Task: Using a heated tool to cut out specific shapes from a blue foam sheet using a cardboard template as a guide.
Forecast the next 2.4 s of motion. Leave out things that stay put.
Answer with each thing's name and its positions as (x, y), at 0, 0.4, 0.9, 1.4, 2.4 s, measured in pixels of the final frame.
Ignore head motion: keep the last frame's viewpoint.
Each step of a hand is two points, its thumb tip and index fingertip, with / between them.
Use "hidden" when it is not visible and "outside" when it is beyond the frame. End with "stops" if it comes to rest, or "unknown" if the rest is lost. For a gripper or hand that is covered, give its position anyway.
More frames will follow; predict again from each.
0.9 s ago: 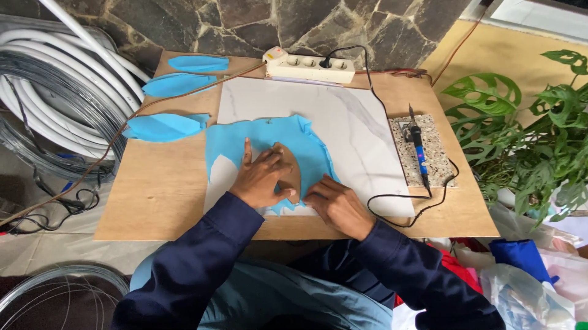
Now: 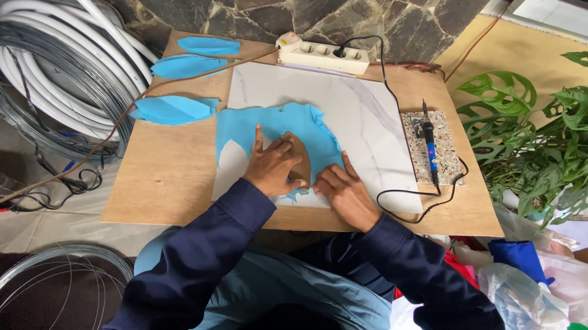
large blue foam sheet: (278, 124) (276, 123) (274, 121) (265, 119) (265, 119)
right hand: (313, 189)/(318, 189) (314, 144)/(307, 136) (297, 120)/(301, 113) (279, 124)/(284, 111) (284, 117)/(290, 111)

